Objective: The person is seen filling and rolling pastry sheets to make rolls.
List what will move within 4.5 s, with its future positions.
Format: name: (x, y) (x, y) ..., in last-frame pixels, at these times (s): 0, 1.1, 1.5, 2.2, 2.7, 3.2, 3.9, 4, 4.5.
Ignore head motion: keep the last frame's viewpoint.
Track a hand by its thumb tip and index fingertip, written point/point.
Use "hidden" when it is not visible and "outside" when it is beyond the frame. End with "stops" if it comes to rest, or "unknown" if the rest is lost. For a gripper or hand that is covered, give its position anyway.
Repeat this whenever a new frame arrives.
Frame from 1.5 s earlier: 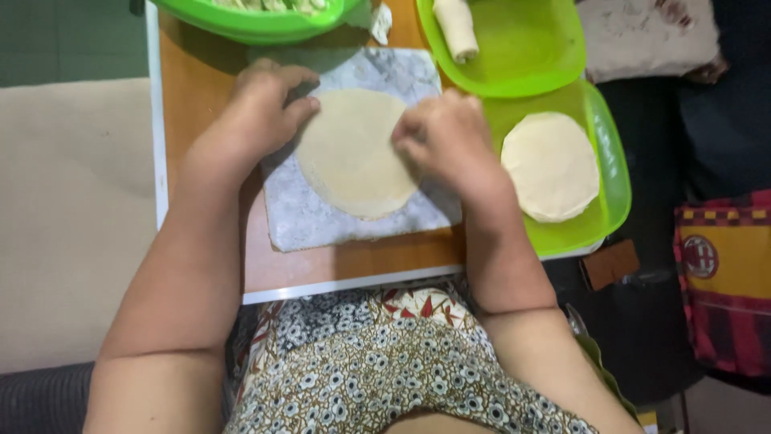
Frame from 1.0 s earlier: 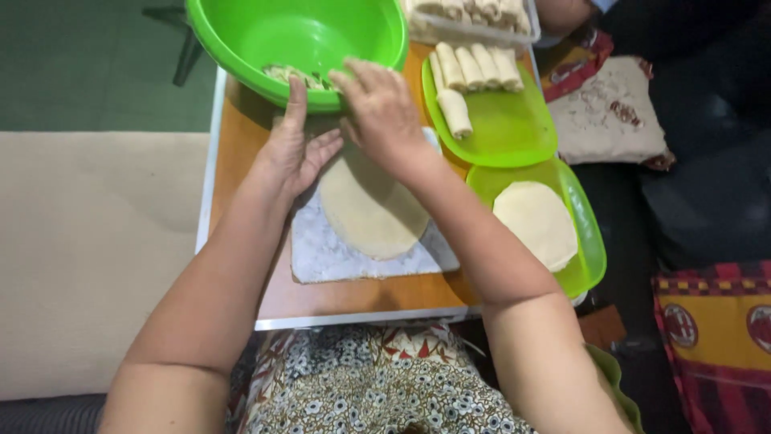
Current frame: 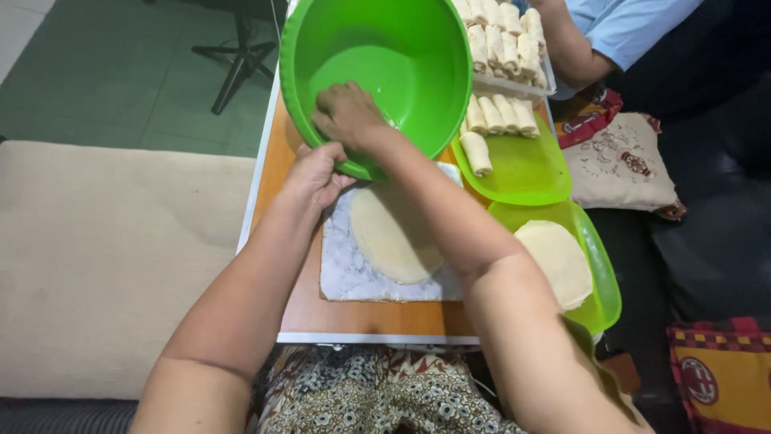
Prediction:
left hand: (345, 153)/(343, 128) (346, 156)/(344, 127) (346, 148)/(344, 121) (345, 148)/(344, 120) (345, 148)/(346, 120) (346, 149)/(344, 121) (347, 136)/(339, 111) (345, 136)/(338, 113) (344, 126)/(332, 109)
right hand: (315, 113)/(321, 103) (332, 106)/(331, 102) (384, 119)/(373, 111) (406, 122)/(400, 96) (374, 145)/(364, 139) (371, 136)/(348, 123) (361, 120)/(359, 100) (365, 110)/(350, 89) (383, 118)/(360, 111)

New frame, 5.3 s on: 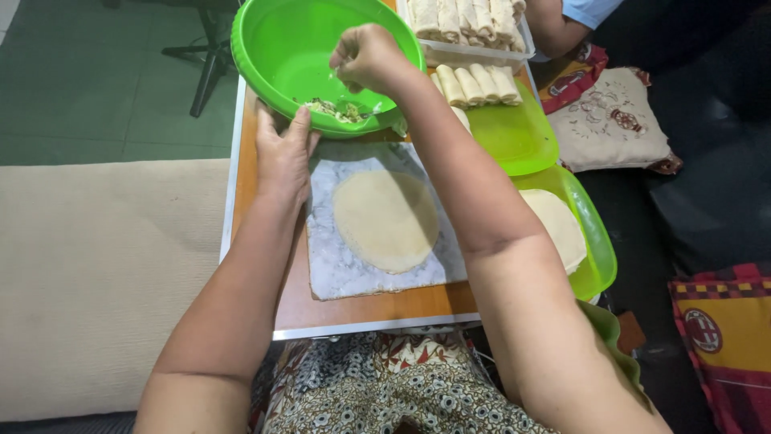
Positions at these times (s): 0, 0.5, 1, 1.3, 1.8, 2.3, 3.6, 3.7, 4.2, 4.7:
green plastic mixing bowl: (328, 58) (329, 87) (339, 107) (338, 109) (338, 111) (335, 110) (316, 72) (314, 60) (309, 50) (312, 51)
pinch of shredded vegetable filling: (347, 75) (379, 142) (387, 229) (385, 225) (381, 226) (387, 224) (386, 230) stops
pinch of shredded vegetable filling: hidden hidden hidden hidden hidden hidden hidden hidden (330, 60) (349, 58)
left hand: (306, 107)/(280, 82) (274, 98)/(221, 81) (271, 94)/(259, 95) (266, 95)/(263, 96) (265, 96)/(267, 98) (260, 98)/(262, 90) (279, 99)/(244, 80) stops
right hand: (339, 72)/(336, 65) (385, 142)/(381, 138) (396, 230)/(382, 227) (406, 216)/(384, 206) (393, 218)/(387, 211) (381, 244)/(378, 215) (359, 64)/(349, 57) (345, 71)/(339, 62) (336, 76)/(331, 62) (347, 59)/(344, 54)

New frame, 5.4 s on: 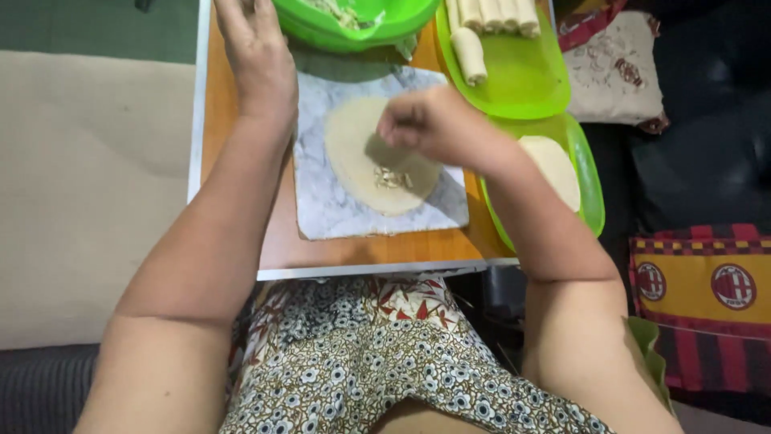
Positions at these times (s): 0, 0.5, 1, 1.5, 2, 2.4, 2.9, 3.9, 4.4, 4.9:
green plastic mixing bowl: (355, 17) (347, 29) (346, 31) outside outside stops
crumpled white tissue: (407, 46) (407, 46) (407, 46) (407, 46) (424, 38) (437, 31) (415, 58) (423, 38) (424, 37) (437, 22)
pinch of shredded vegetable filling: (388, 135) (385, 168) (383, 167) hidden hidden hidden hidden hidden hidden hidden
left hand: outside (251, 1)/outside (251, 3)/(250, 4) (274, 11)/outside (264, 11)/outside (365, 53)/outside (396, 25)/(424, 42) outside/(426, 1) (425, 22)/(425, 25) outside/(426, 6)
right hand: (386, 138)/(382, 133) (403, 164)/(374, 154) (396, 167)/(402, 158) (413, 129)/(391, 116) (424, 50)/(431, 44) (443, 52)/(448, 29) (425, 78)/(428, 65) (468, 32)/(447, 9) (431, 35)/(428, 24) (466, 18)/(475, 10)

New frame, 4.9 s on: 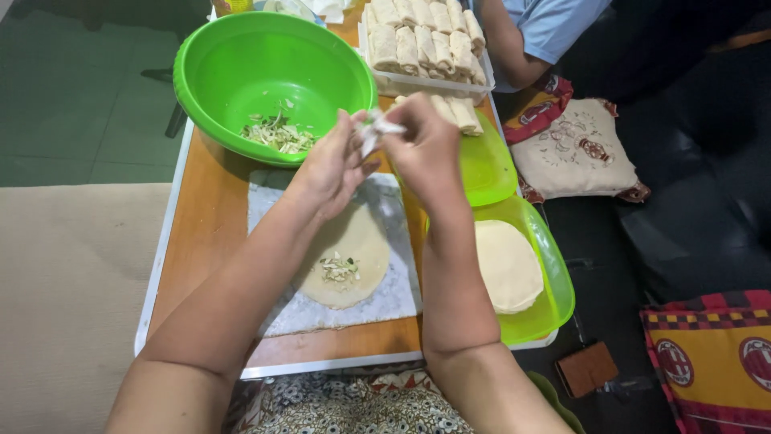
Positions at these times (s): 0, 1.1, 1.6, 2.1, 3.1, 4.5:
crumpled white tissue: (375, 129) (364, 136) (361, 139) (389, 120) (374, 128) (371, 126)
left hand: (339, 114)/(367, 116) (288, 108)/(355, 99) (283, 108)/(346, 95) (357, 123)/(374, 109) (353, 112)/(359, 117) (369, 122)/(381, 115)
right hand: (390, 127)/(395, 120) (358, 138)/(355, 130) (364, 138)/(361, 124) (395, 116)/(399, 103) (388, 124)/(388, 123) (378, 129)/(411, 68)

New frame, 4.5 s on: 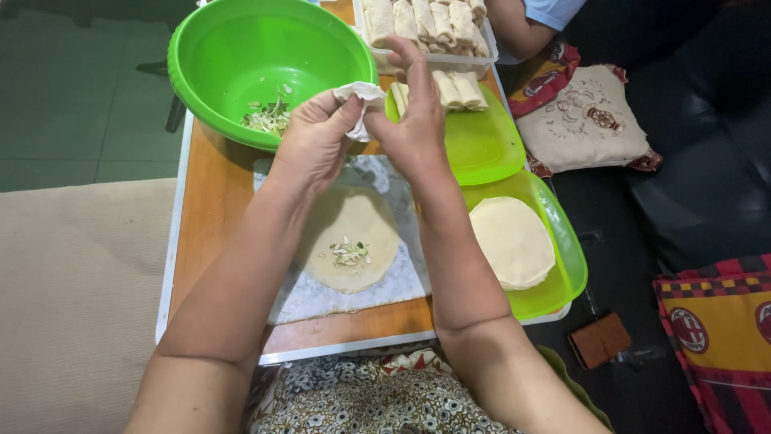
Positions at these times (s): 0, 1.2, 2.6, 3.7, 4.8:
crumpled white tissue: (360, 104) (343, 73) (350, 83) (359, 99) (365, 71)
left hand: (358, 99)/(370, 91) (323, 82)/(345, 77) (345, 83)/(352, 66) (355, 92)/(361, 86) (365, 89)/(366, 74)
right hand: (368, 106)/(397, 38) (341, 113)/(366, 53) (372, 149)/(387, 52) (409, 142)/(418, 48) (459, 92)/(373, 74)

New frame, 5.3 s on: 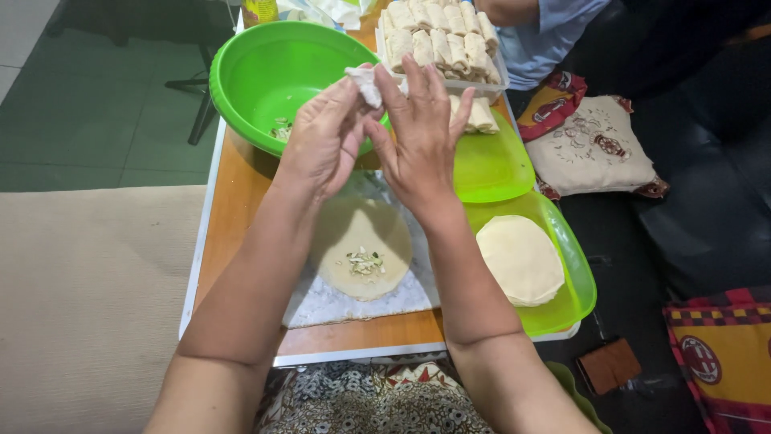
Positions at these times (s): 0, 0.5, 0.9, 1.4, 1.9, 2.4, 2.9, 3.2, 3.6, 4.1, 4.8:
crumpled white tissue: (366, 84) (385, 88) (387, 101) (379, 109) (392, 126) (454, 99) hidden hidden hidden hidden hidden
left hand: (352, 85)/(371, 67) (380, 105)/(385, 77) (384, 109)/(389, 99) (371, 105)/(376, 89) (384, 116)/(388, 105) (392, 120)/(388, 73) (400, 151)/(408, 101) (397, 163)/(424, 112) (329, 71)/(401, 74) (373, 106)/(407, 73) (341, 90)/(396, 85)
right hand: (365, 122)/(385, 68) (387, 118)/(385, 96) (377, 129)/(382, 119) (380, 134)/(402, 70) (373, 136)/(372, 114) (464, 89)/(454, 83) (402, 108)/(397, 104) (424, 98)/(417, 122) (458, 84)/(398, 78) (419, 90)/(403, 111) (400, 121)/(399, 88)

